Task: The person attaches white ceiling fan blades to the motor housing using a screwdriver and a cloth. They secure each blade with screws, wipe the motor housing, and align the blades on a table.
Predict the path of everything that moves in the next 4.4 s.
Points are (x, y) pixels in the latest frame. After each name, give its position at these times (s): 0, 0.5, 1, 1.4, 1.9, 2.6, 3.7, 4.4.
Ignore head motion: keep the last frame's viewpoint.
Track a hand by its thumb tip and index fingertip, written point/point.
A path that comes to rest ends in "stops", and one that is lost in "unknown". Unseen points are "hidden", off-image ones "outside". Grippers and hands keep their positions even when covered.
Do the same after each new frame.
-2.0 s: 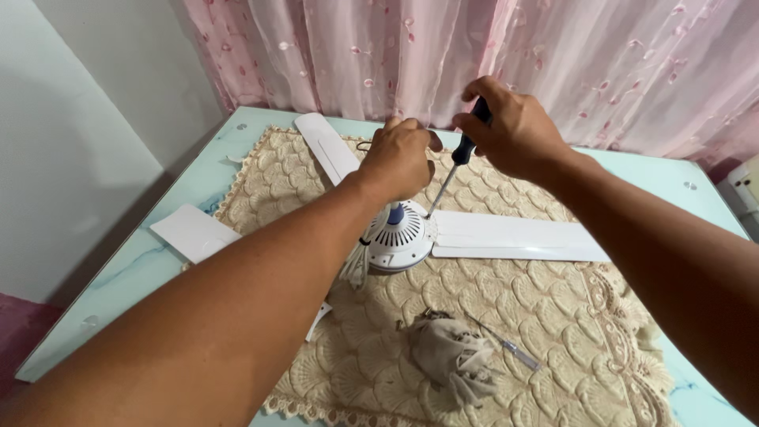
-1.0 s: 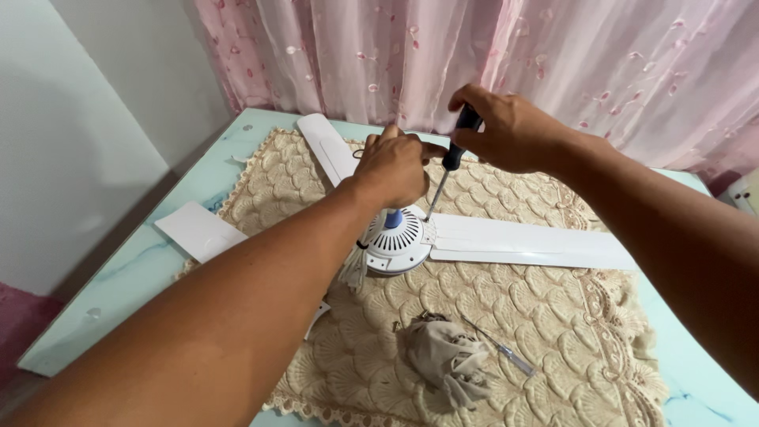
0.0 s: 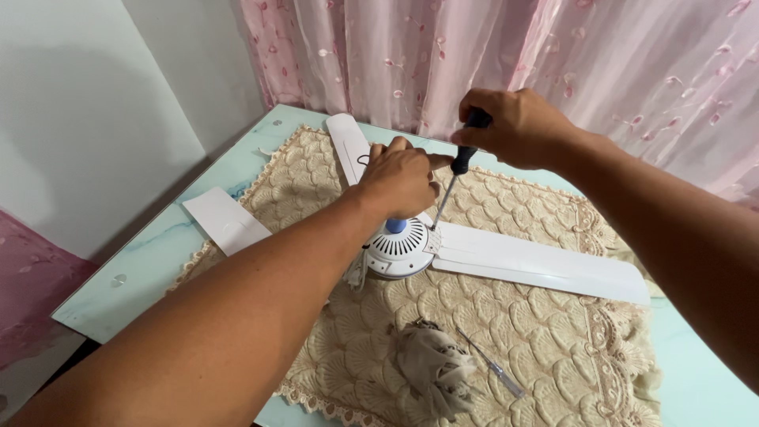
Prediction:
dark blue handled screwdriver: (459, 166) (465, 168) (464, 172) (464, 171) (503, 235) (485, 308) (480, 315) (480, 315)
crumpled gray cloth: (436, 369) (436, 369) (436, 369) (436, 369) (436, 369) (436, 369) (437, 359) (466, 375)
left hand: (432, 191)/(451, 161) (428, 197)/(425, 183) (426, 196)/(444, 172) (430, 195)/(441, 165) (420, 199)/(439, 175) (419, 309)/(418, 296) (411, 329)/(420, 318) (429, 291)/(422, 293)
right hand: (460, 138)/(474, 125) (468, 137)/(487, 131) (469, 141)/(499, 139) (466, 145)/(489, 136) (541, 206)/(536, 210) (514, 327)/(512, 310) (455, 362)/(456, 352) (448, 300)/(443, 287)

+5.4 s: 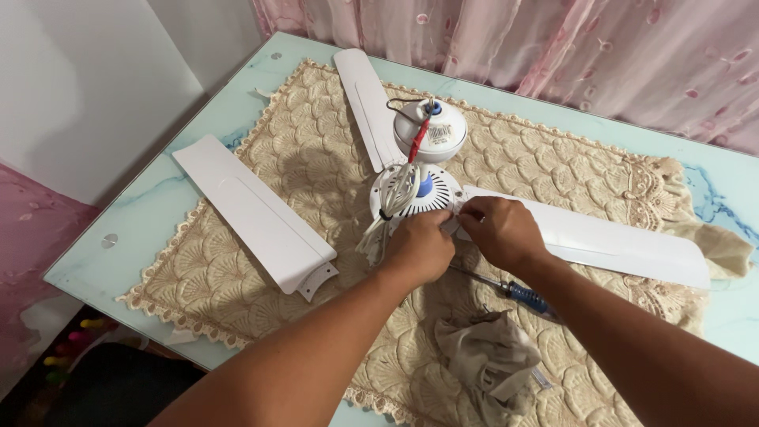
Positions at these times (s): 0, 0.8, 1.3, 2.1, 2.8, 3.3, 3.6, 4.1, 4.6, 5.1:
dark blue handled screwdriver: (508, 288) (508, 288) (508, 288) (527, 281) (578, 180) (570, 178) (566, 176) (516, 156) (504, 143) (505, 140)
left hand: (445, 232)/(451, 216) (441, 231)/(447, 219) (443, 233)/(445, 219) (444, 238)/(455, 208) (451, 230)/(457, 204) (450, 230)/(455, 205) (449, 232)/(454, 206) (484, 197)/(468, 168) (515, 147)/(494, 138) (507, 154)/(487, 139)
right hand: (461, 218)/(466, 215) (458, 216)/(469, 216) (468, 228)/(484, 227) (521, 291)/(527, 291) (608, 167)/(619, 157) (592, 161)/(605, 156) (586, 157)/(598, 147) (505, 110)/(528, 88) (524, 118)/(520, 78) (520, 96)/(534, 78)

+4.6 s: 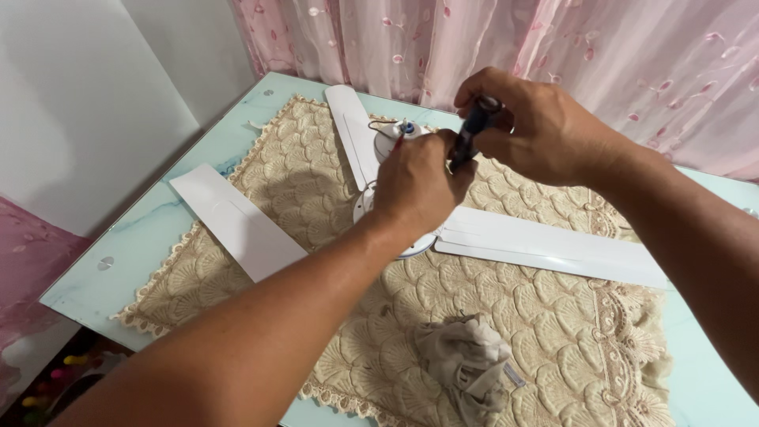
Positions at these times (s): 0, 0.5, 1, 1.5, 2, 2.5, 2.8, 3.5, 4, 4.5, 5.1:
left hand: (473, 163)/(456, 156) (470, 170)/(453, 159) (479, 178)/(450, 168) (473, 169)/(453, 164) (471, 167)/(450, 163) (473, 167)/(453, 162) (479, 167)/(452, 161) (469, 164)/(451, 155) (471, 170)/(454, 160) stops
right hand: (475, 137)/(471, 105) (473, 120)/(484, 106) (474, 121)/(504, 117) (475, 122)/(501, 114) (462, 120)/(473, 87) (461, 119)/(463, 81) (480, 119)/(510, 111) (477, 117)/(468, 78) (459, 117)/(461, 90) (468, 114)/(473, 92) (459, 120)/(470, 97)

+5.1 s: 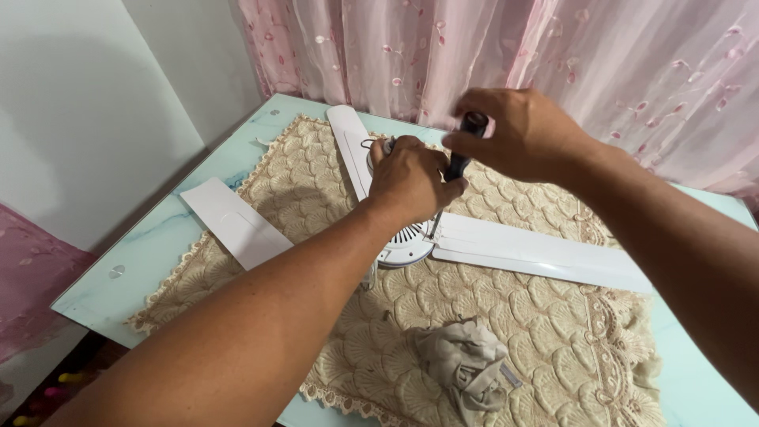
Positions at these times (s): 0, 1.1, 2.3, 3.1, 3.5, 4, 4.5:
right hand: (448, 140)/(459, 120) (453, 145)/(444, 118) (450, 139)/(473, 131) (455, 147)/(449, 124) (454, 145)/(490, 139) (448, 149)/(484, 138) (449, 146)/(477, 134)

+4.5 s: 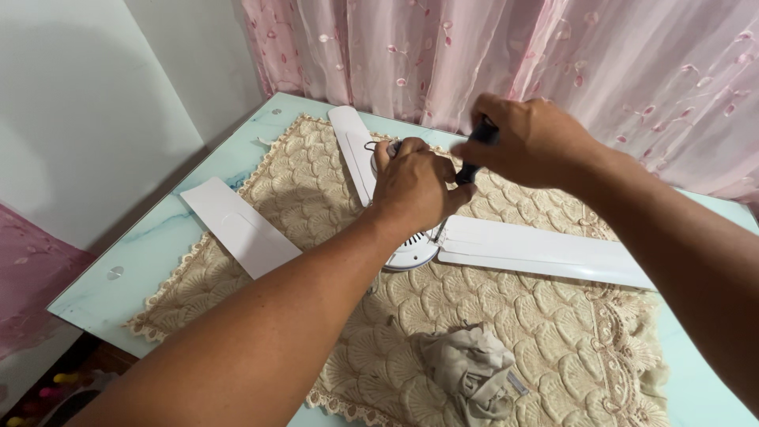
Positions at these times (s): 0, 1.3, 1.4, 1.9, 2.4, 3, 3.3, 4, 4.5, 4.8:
left hand: (472, 192)/(449, 186) (472, 192)/(444, 191) (471, 191)/(444, 192) (475, 190)/(444, 179) (472, 185)/(440, 180) (467, 185)/(446, 179) (465, 182)/(448, 177) (471, 173)/(457, 171) stops
right hand: (462, 152)/(490, 141) (464, 159)/(464, 129) (463, 157)/(466, 129) (468, 155)/(473, 126) (477, 141)/(483, 116) (465, 141)/(488, 129) (461, 138)/(473, 115) (455, 145)/(465, 112) (467, 146)/(475, 115) (476, 146)/(481, 114)

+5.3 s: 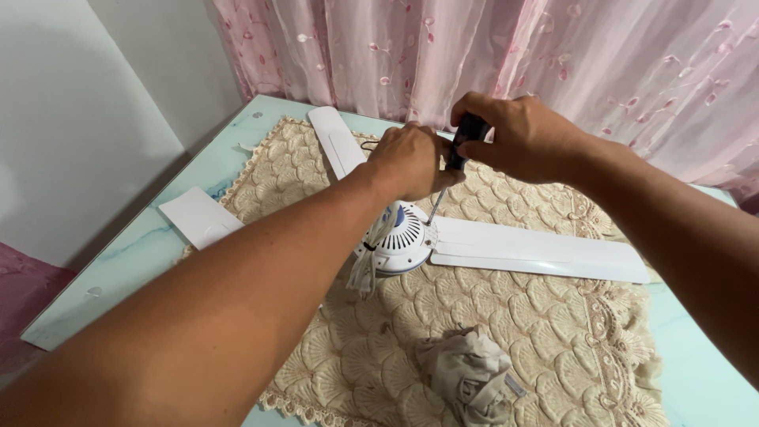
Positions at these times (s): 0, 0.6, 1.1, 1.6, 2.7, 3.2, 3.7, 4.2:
dark blue handled screwdriver: (455, 163) (458, 167) (459, 168) (454, 166) (446, 162) (448, 161) (451, 163) (468, 172)
left hand: (463, 179)/(444, 163) (458, 180)/(446, 171) (458, 182)/(442, 169) (461, 181)/(438, 170) (459, 173)/(438, 159) (459, 172)/(439, 163) (446, 181)/(434, 162) (431, 186)/(443, 172)
right hand: (460, 148)/(460, 121) (469, 149)/(466, 115) (459, 136)/(496, 140) (457, 145)/(463, 129) (446, 139)/(449, 126) (447, 134)/(452, 122) (454, 135)/(456, 121) (479, 139)/(480, 131)

